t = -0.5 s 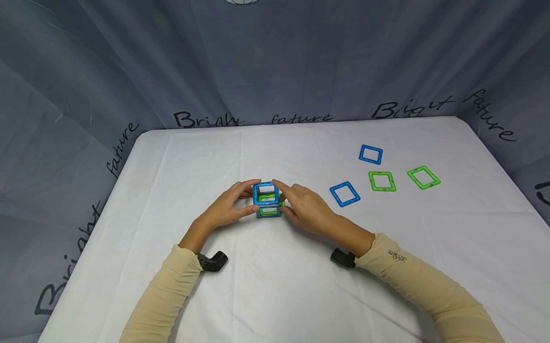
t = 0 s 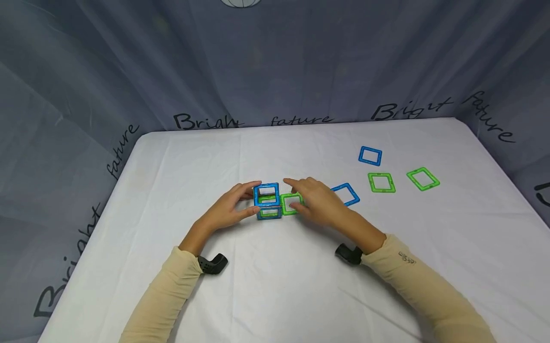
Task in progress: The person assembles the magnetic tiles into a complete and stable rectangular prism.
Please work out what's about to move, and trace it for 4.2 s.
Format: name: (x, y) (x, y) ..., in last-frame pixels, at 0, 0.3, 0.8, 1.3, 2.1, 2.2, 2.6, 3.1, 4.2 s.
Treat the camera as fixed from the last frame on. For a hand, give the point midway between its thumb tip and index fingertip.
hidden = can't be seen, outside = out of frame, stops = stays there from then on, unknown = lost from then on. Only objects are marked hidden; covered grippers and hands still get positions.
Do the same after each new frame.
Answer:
blue square magnetic tile: (345, 195) (345, 195) (344, 196) (342, 194) (336, 195) (338, 191) (340, 181) (342, 180) (294, 182)
right hand: (296, 193) (331, 184) (341, 182) (348, 194) (341, 194) (341, 191) (347, 180) (351, 172) (303, 178)

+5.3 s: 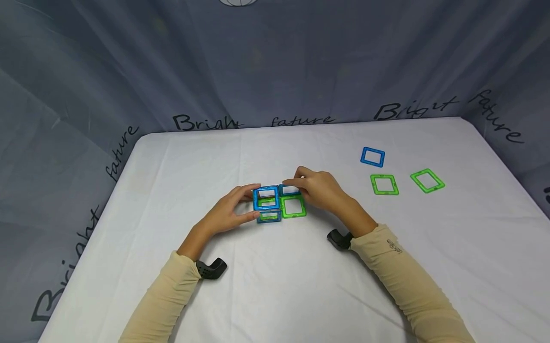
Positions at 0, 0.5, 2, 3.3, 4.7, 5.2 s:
right hand: (298, 186) (299, 184) (387, 188) (393, 193) (390, 176) (388, 170)

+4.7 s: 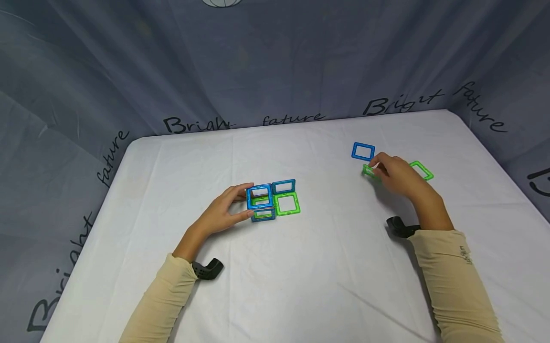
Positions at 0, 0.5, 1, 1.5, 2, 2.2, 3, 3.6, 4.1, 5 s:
green square magnetic tile: (371, 171) (373, 173) (358, 176) (322, 187) (306, 188) (306, 191) (299, 194) stops
right hand: (379, 170) (377, 164) (364, 167) (327, 179) (310, 180) (309, 183) (302, 190) (301, 190) (299, 189) (320, 175)

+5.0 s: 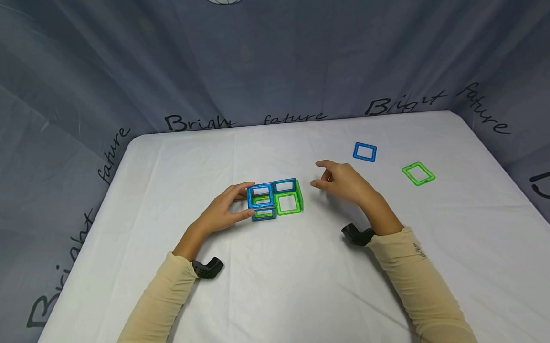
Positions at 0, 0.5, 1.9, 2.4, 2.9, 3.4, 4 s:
right hand: (321, 174) (359, 157) (426, 169) (426, 173) (426, 172) (427, 169) (427, 167)

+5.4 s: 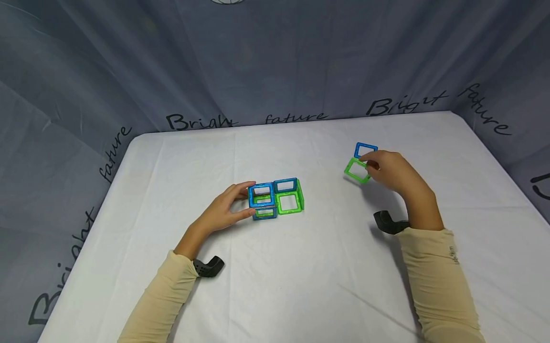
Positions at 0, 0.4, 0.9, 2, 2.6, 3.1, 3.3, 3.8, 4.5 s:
green square magnetic tile: (358, 171) (340, 180) (330, 201) (293, 215) (290, 210) stops
right hand: (371, 164) (353, 174) (340, 195) (303, 213) (300, 209) (299, 208) (299, 207) (300, 204) (297, 201)

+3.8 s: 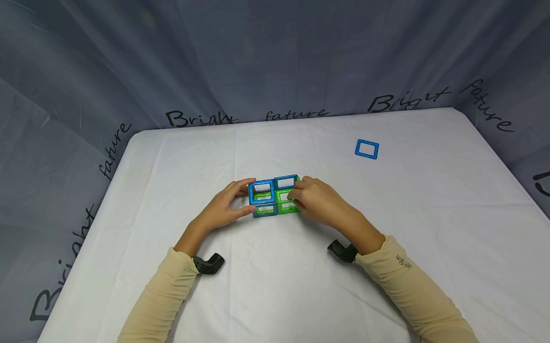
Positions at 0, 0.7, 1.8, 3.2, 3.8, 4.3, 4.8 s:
blue square magnetic tile: (367, 149) (367, 149) hidden (363, 153) (351, 160) (327, 163) (310, 170)
right hand: (300, 202) (298, 199) (346, 147) (369, 152) (356, 159) (332, 163) (314, 171)

